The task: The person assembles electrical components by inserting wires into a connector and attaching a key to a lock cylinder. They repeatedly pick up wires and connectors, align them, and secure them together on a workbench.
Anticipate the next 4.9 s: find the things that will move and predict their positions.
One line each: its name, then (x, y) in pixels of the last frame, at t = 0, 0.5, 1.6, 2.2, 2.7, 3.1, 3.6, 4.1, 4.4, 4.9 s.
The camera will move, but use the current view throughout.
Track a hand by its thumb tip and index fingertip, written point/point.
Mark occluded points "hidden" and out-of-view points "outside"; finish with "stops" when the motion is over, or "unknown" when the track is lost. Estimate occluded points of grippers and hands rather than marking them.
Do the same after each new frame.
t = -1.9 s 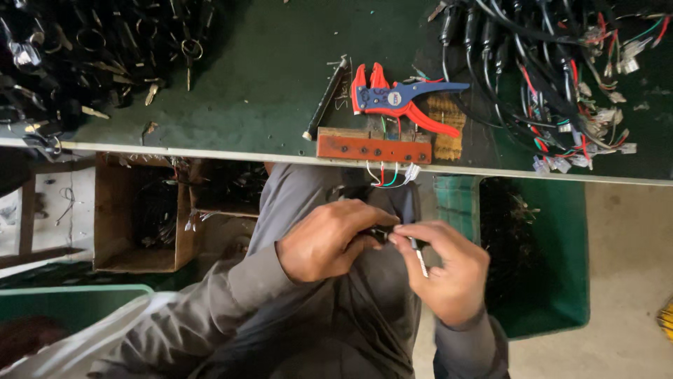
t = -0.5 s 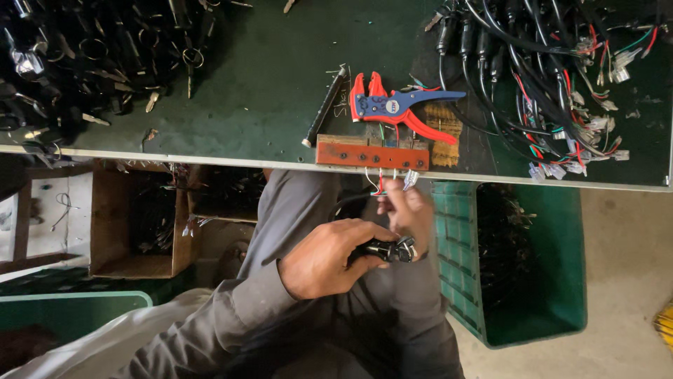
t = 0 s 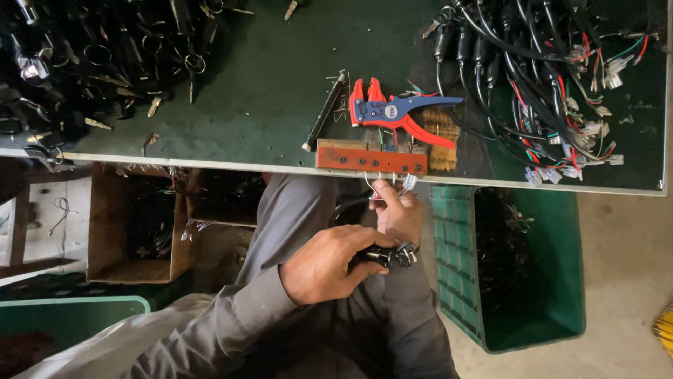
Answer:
black ignition switch with wires: (379, 255) (379, 255) (385, 251) (562, 221) hidden hidden hidden hidden hidden hidden
black ignition switch with wires: hidden hidden hidden hidden hidden hidden outside outside (68, 32) (251, 196)
left hand: (383, 274)/(391, 244) (384, 275)/(390, 244) (365, 268)/(394, 242) (367, 247)/(379, 229) (149, 33)/outside (135, 37)/outside (133, 53)/outside (100, 37)/outside (94, 42)/(75, 21) (262, 189)/(259, 173)
right hand: (382, 183)/(384, 184) (371, 184)/(372, 181) (403, 248)/(396, 265) (570, 230)/(550, 235) (409, 227)/(398, 224) (358, 257)/(348, 253) (354, 253)/(345, 249) (354, 255)/(344, 250) (351, 256)/(341, 252) (368, 251)/(358, 246)

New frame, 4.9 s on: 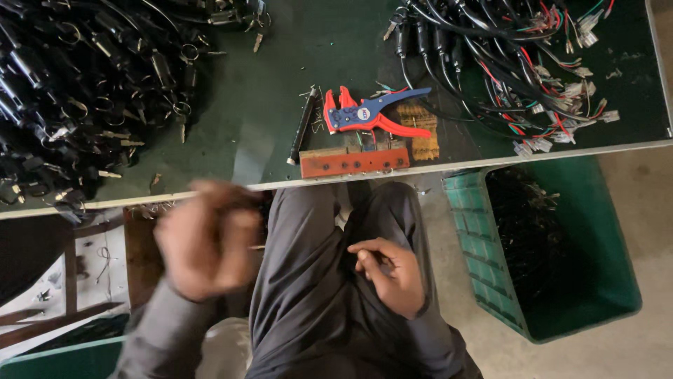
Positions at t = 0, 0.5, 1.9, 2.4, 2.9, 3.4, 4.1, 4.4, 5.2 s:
black ignition switch with wires: (226, 216) (321, 277) (332, 243) (329, 236) (328, 220) (328, 215) (323, 208) (321, 208) (319, 203)
left hand: (237, 208)/(233, 194) (333, 297)/(344, 256) (366, 239)/(365, 231) (366, 234)/(362, 230) (363, 218)/(360, 218) (359, 209)/(357, 206) (348, 200)/(350, 200) (347, 199)/(348, 193) (345, 189)/(343, 189)
right hand: (364, 255)/(354, 251) (474, 218)/(444, 209) (378, 254)/(370, 249) (372, 236)/(375, 234) (368, 222)/(367, 223) (364, 214)/(363, 212) (366, 196)/(369, 201) (362, 196)/(369, 202) (373, 197)/(377, 186)

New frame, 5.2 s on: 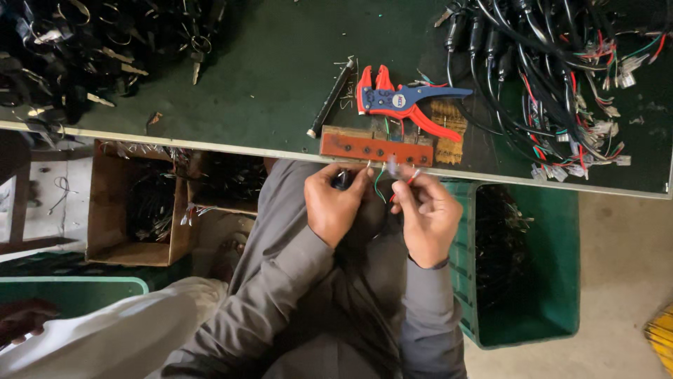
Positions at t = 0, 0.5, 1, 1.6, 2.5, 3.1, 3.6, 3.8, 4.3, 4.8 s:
black ignition switch with wires: (342, 180) (375, 187) (371, 184) (355, 189) (354, 188) (356, 186) (355, 187) (354, 188) (352, 183) (408, 292)
left hand: (368, 170)/(365, 169) (408, 181)/(397, 169) (408, 176)/(401, 169) (379, 178)/(378, 188) (378, 178)/(381, 186) (377, 175)/(380, 183) (380, 176)/(382, 187) (381, 177)/(382, 187) (377, 170)/(378, 176) (396, 310)/(416, 266)
right hand: (398, 184)/(403, 174) (410, 183)/(411, 177) (410, 179)/(413, 176) (401, 173)/(405, 167) (397, 180)/(403, 182) (388, 167)/(400, 164) (415, 178)/(415, 177) (420, 175)/(416, 174) (386, 178)/(378, 181) (387, 177)/(381, 179)

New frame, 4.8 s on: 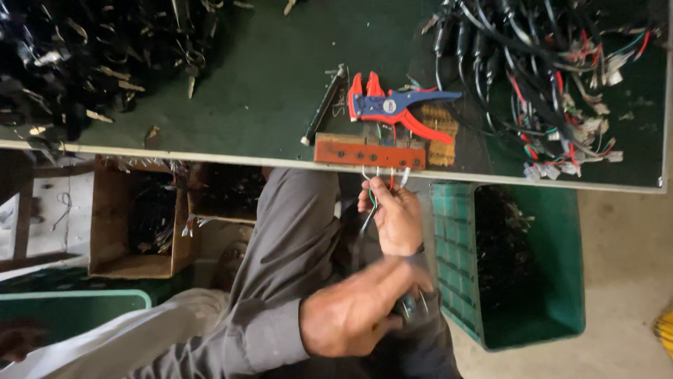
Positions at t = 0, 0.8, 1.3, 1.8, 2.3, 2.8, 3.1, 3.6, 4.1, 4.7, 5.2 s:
black ignition switch with wires: (400, 295) (369, 243) (368, 243) (370, 248) (373, 254) (373, 252) (375, 251) (363, 249) (372, 247) (364, 237) (389, 234)
black-headed keys on a ring: (416, 304) (394, 242) (395, 245) (395, 250) (398, 258) (401, 254) (403, 257) (387, 266) (401, 238) (415, 246) (427, 239)
left hand: (386, 312)/(404, 268) (374, 262)/(381, 237) (383, 265)/(384, 237) (382, 269)/(384, 237) (381, 277)/(388, 246) (385, 273)/(391, 244) (381, 270)/(390, 247) (372, 279)/(380, 258) (380, 264)/(392, 235) (373, 252)/(387, 227) (362, 196)/(358, 192)
right hand: (377, 183)/(371, 185) (393, 254)/(395, 240) (410, 188)/(403, 181) (404, 191)/(410, 182) (411, 175)/(418, 171) (425, 213)/(413, 209) (398, 268)/(400, 252) (393, 277)/(400, 262) (404, 241)/(409, 233) (422, 247)/(421, 242) (424, 237)/(424, 233)

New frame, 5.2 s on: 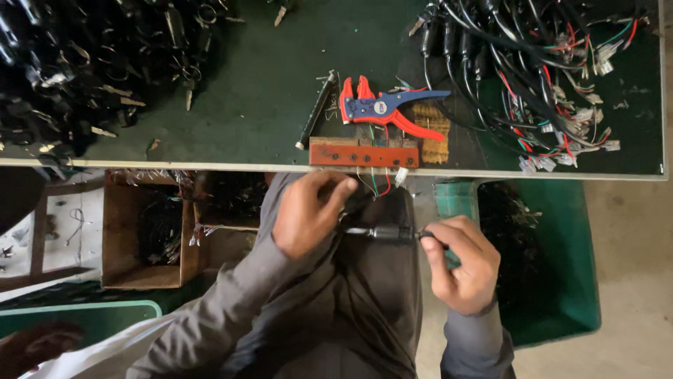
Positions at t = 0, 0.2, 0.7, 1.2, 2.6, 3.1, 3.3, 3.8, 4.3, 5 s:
black ignition switch with wires: (389, 234) (381, 242) (392, 245) (398, 248) (398, 248) (400, 249) (400, 247) (397, 247) (401, 249) (401, 244)
black-headed keys on a ring: (427, 237) (416, 245) (426, 248) (432, 250) stops
left hand: (361, 197)/(358, 194) (369, 174)/(363, 194) (372, 170)/(369, 193) (368, 171)/(372, 188) (376, 179)/(379, 188) (377, 184)/(379, 187) (378, 182)/(378, 187) (387, 181)/(374, 177) (393, 173)/(381, 177) (394, 174)/(381, 180)
right hand: (425, 235)/(424, 231) (419, 244)/(419, 238) (428, 246)/(430, 240) (432, 251)/(434, 243) (431, 249)/(432, 242) (433, 251)/(435, 243) (433, 250)/(434, 243) (432, 251)/(434, 243) (434, 250)/(436, 244) (434, 246)/(435, 238)

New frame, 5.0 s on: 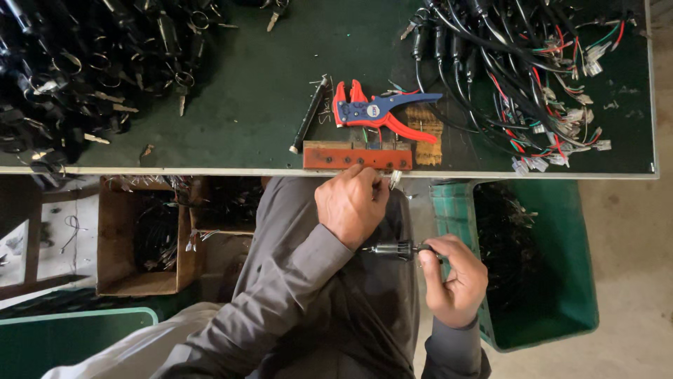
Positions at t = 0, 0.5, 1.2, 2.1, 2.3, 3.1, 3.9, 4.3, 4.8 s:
black ignition switch with wires: (392, 249) (391, 251) (379, 253) (382, 256) (386, 260) (382, 254) (381, 254) (369, 255) (528, 39)
black-headed keys on a ring: (425, 251) (424, 250) (401, 257) (404, 265) (406, 267) (402, 259) (404, 258) hidden hidden
left hand: (385, 180)/(372, 186) (387, 176)/(373, 182) (376, 269)/(386, 241) (371, 271)/(389, 243) (375, 281)/(387, 252) (371, 273)/(388, 242) (377, 276)/(390, 243) (376, 294)/(365, 250) (269, 137)/(265, 126)
right hand: (425, 251)/(427, 243) (424, 251)/(426, 245) (403, 259)/(408, 251) (401, 263)/(406, 270) (401, 270)/(405, 274) (395, 262)/(401, 261) (405, 252)/(402, 263) (383, 280)/(373, 253) (544, 77)/(551, 61)

